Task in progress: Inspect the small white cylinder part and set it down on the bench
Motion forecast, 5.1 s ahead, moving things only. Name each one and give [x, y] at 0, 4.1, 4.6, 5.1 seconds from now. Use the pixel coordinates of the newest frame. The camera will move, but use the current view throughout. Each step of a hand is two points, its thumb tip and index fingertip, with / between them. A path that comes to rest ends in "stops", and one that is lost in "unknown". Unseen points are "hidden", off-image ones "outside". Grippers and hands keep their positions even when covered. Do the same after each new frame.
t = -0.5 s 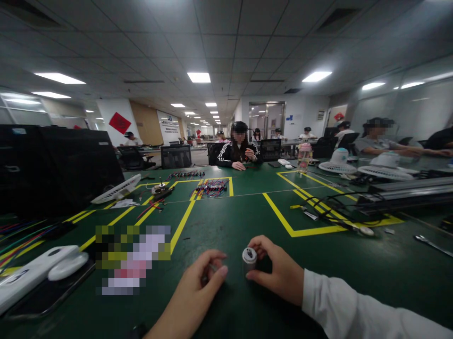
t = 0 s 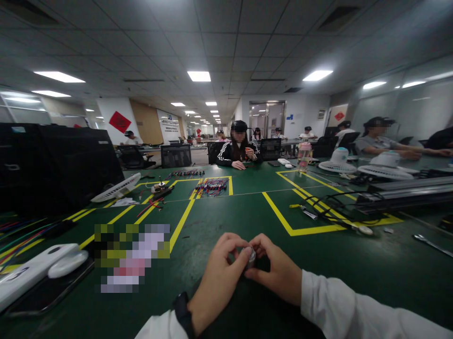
small silver-white cylinder part: [250, 257] [377, 243] [377, 242] [356, 239]
right hand: [249, 275]/[249, 253] [377, 227]/[380, 229] [382, 228]/[386, 227] [348, 243]/[353, 228]

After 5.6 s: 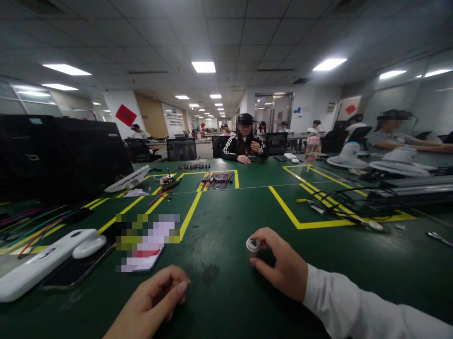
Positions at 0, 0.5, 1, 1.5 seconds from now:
small silver-white cylinder part: [253, 249] [255, 245] [256, 246] [267, 244]
left hand: [189, 279]/[190, 290] [254, 250]/[254, 238] [249, 232]/[252, 232] [258, 260]/[263, 260]
right hand: [258, 261]/[252, 243] [257, 258]/[256, 237] [259, 259]/[257, 238] [272, 257]/[266, 235]

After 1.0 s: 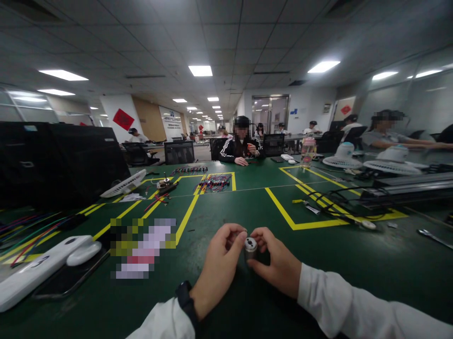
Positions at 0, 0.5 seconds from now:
small silver-white cylinder part: [251, 249] [263, 246]
left hand: [244, 235]/[247, 235] [253, 263]/[258, 262]
right hand: [254, 262]/[252, 240] [268, 259]/[261, 238]

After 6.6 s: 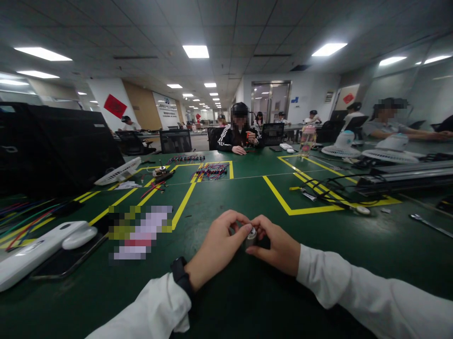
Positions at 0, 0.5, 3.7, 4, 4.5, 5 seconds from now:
small silver-white cylinder part: [251, 237] [260, 234] [362, 220] [362, 218] [285, 226] [245, 237]
left hand: [249, 226]/[253, 226] [251, 238]/[252, 231] unknown
right hand: [250, 252]/[248, 233] [262, 247]/[259, 226] [369, 208]/[368, 208] [367, 214]/[366, 204] [289, 232]/[287, 215] [246, 255]/[245, 223]

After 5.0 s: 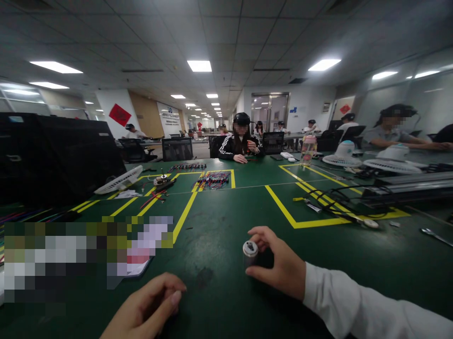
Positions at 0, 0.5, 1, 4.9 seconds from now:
small silver-white cylinder part: [250, 253] [252, 252] [265, 246] [367, 232]
right hand: [252, 274]/[250, 238] [250, 270]/[249, 248] [269, 260]/[264, 241] [374, 232]/[372, 218]

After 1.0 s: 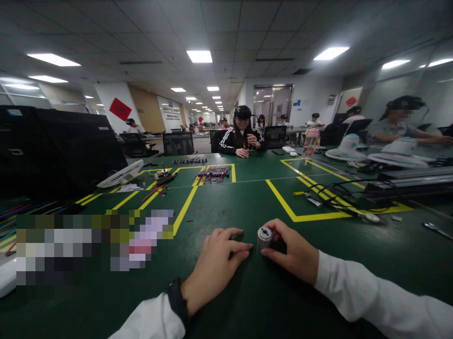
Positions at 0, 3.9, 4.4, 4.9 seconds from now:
small silver-white cylinder part: [264, 238] [367, 226] [295, 233] [249, 245]
right hand: [267, 252]/[263, 234] [375, 226]/[374, 212] [301, 242]/[300, 224] [254, 261]/[252, 230]

